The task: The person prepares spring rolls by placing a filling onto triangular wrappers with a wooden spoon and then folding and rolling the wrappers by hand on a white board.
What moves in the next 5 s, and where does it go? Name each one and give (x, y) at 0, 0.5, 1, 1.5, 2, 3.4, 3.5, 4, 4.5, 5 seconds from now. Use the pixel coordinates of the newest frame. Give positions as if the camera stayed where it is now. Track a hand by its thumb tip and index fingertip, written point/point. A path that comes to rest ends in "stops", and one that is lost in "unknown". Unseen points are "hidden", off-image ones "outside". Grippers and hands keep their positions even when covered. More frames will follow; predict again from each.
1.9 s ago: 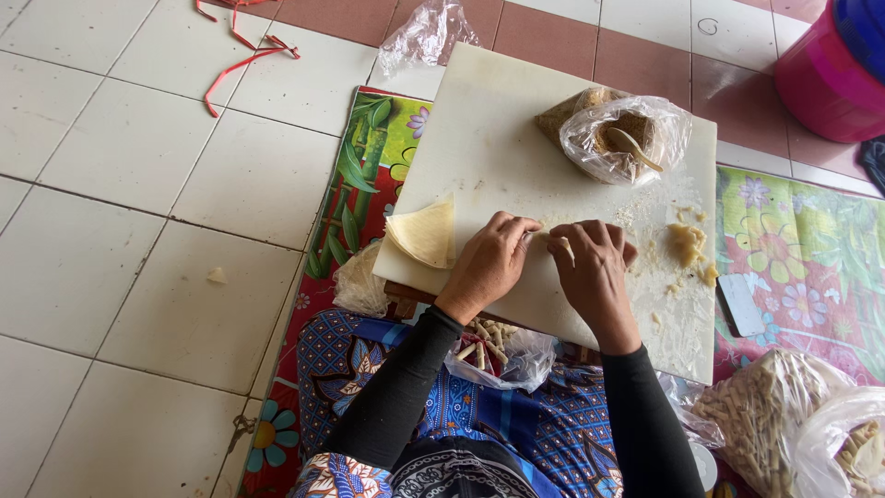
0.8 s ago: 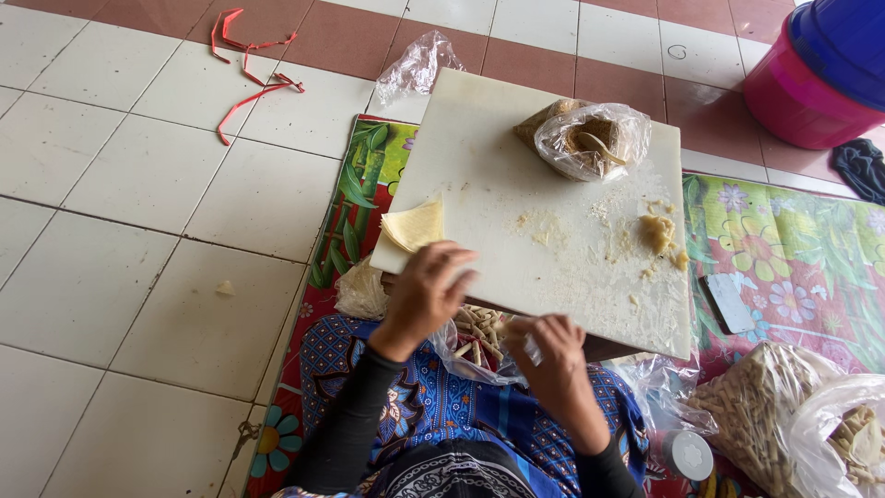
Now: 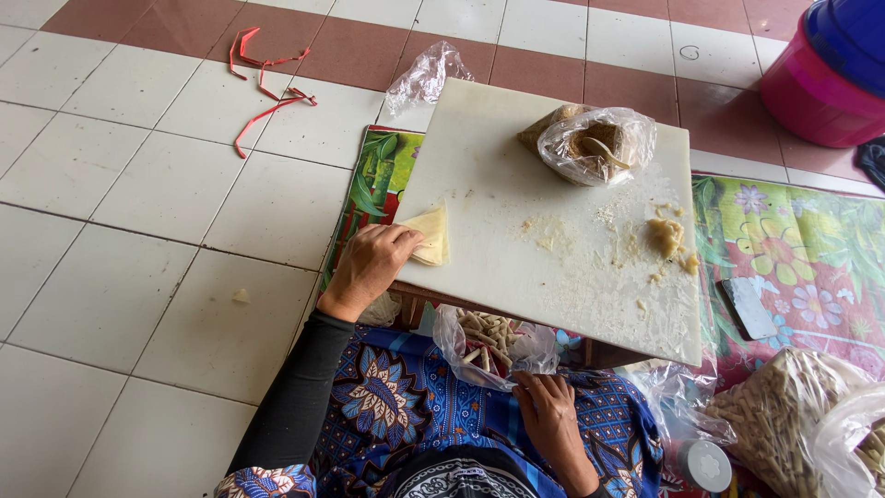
triangular spring roll wrapper: (429, 235) (439, 224) (534, 259) (531, 255) (531, 257) (534, 263) (534, 263) (529, 264) stops
left hand: (418, 247)/(418, 234) (436, 220)/(434, 215) (524, 283)/(519, 265) (521, 276)/(515, 269) (519, 278)/(513, 271) (518, 283)/(519, 273) (520, 282)/(519, 272) (518, 280)/(517, 272) (520, 281)/(519, 272) (514, 282)/(510, 261)
right hand: (516, 389)/(518, 371) (526, 386)/(526, 370) (663, 298)/(655, 278) (654, 245)/(634, 220) (642, 255)/(621, 241) (572, 261)/(534, 237) (576, 267)/(537, 243) (556, 267)/(524, 237) (583, 259)/(540, 238) (598, 254)/(573, 248)

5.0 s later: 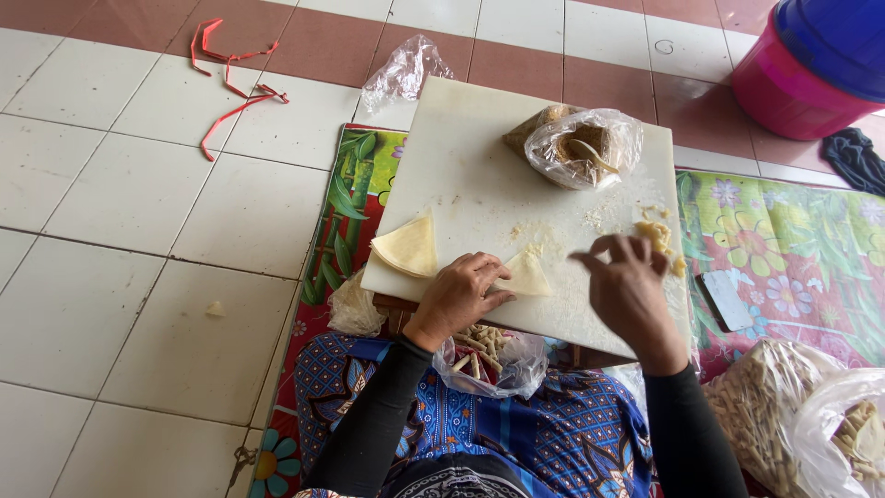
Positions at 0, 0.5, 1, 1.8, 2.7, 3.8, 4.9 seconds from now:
small wooden spoon: (592, 154) (590, 151) (600, 154) (608, 179) (543, 287) (580, 155) (580, 155)
left hand: (512, 299)/(507, 277) (504, 292)/(504, 283) (503, 290)/(505, 281) (499, 292)/(499, 278) (495, 289)/(498, 276) (494, 283)/(499, 274) (517, 287)/(518, 273)
right hand: (597, 269)/(571, 263) (606, 157)/(605, 155) (628, 159)/(620, 157) (641, 197)/(634, 189) (580, 309)/(564, 292) (594, 194)/(595, 165) (542, 294)/(540, 284)

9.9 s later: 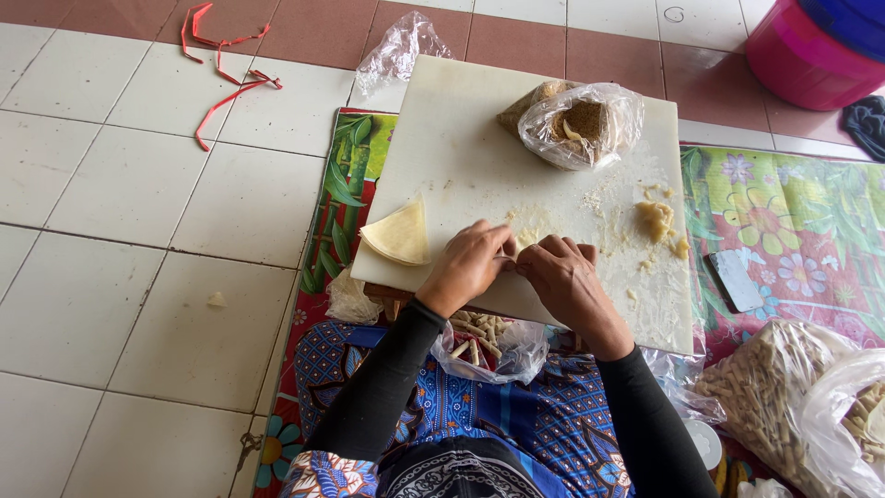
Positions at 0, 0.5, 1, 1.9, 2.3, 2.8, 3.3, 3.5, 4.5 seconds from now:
triangular spring roll wrapper: (398, 234) (398, 234) (398, 234) (398, 234) (398, 234) (398, 234) (398, 234) (406, 231) (503, 221)
left hand: (502, 259)/(508, 251) (504, 256)/(504, 250) (509, 244)/(498, 238) (502, 242)/(508, 232) (507, 248)/(500, 240) (471, 242)/(474, 221) (388, 234)/(372, 215) (386, 232)/(373, 214) (478, 206)/(475, 203)
right hand: (522, 268)/(520, 264) (522, 266)/(520, 262) (524, 258)/(519, 250) (530, 252)/(522, 234) (533, 266)/(516, 248) (539, 270)/(523, 230) (525, 266)/(519, 246) (522, 263)/(520, 249) (506, 378)/(492, 355)

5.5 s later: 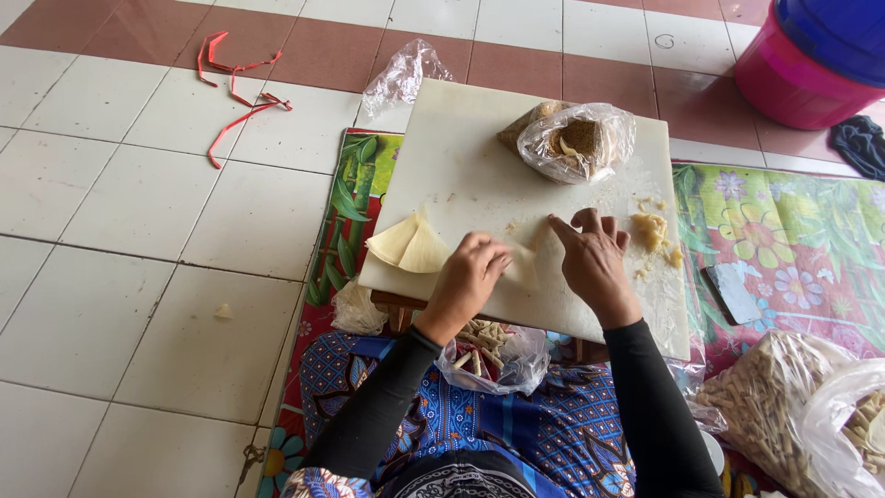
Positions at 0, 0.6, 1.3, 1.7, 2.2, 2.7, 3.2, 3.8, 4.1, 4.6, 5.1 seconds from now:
small wooden spoon: (568, 149) (568, 149) (568, 149) (568, 149) (568, 149) (568, 149) (568, 149) (568, 149) (575, 145) (588, 135) (593, 146)
left hand: (513, 255)/(510, 243) (498, 273)/(499, 260) (496, 272)/(499, 263) (496, 272)/(499, 262) (490, 272)/(494, 261) (487, 272)/(496, 259) (490, 272)/(496, 260) (486, 270)/(488, 258) stops
right hand: (578, 250)/(551, 220) (561, 269)/(528, 237) (547, 265)/(510, 229) (601, 255)/(567, 238) (652, 260)/(631, 230) (554, 259)/(515, 234) (552, 261)/(517, 236) (590, 216)/(580, 194) (584, 146)/(591, 144) (597, 129)/(600, 132) (613, 151)/(617, 147)

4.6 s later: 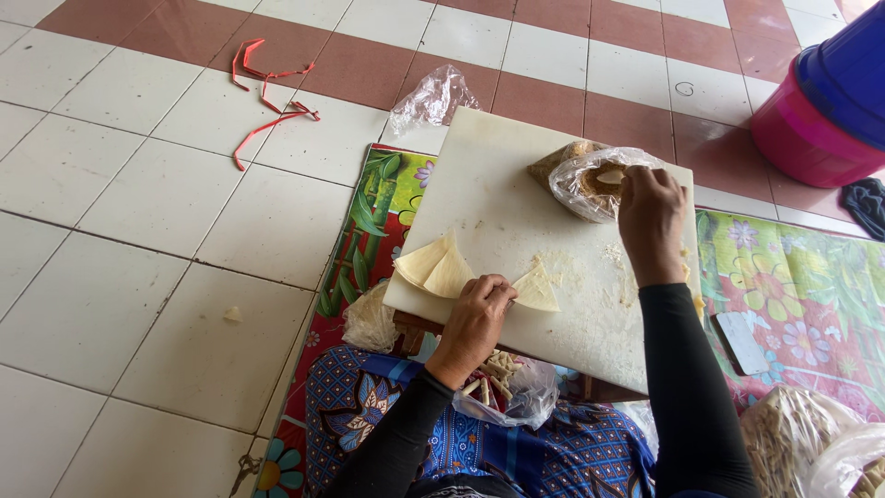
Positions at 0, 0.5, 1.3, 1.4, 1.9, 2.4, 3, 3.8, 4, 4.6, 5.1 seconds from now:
small wooden spoon: (617, 177) (619, 187) (616, 230) (585, 263) (547, 305) (587, 285) (611, 186) (625, 184) (605, 233) (557, 298) (619, 189)
right hand: (625, 172)/(628, 175) (638, 194)/(642, 190) (650, 250)/(652, 242) (625, 279)/(624, 271) (583, 322)/(580, 315) (616, 308)/(617, 306) (629, 178)/(627, 189) (666, 196)/(663, 190) (653, 247)/(648, 239) (587, 320)/(584, 314) (640, 197)/(628, 193)

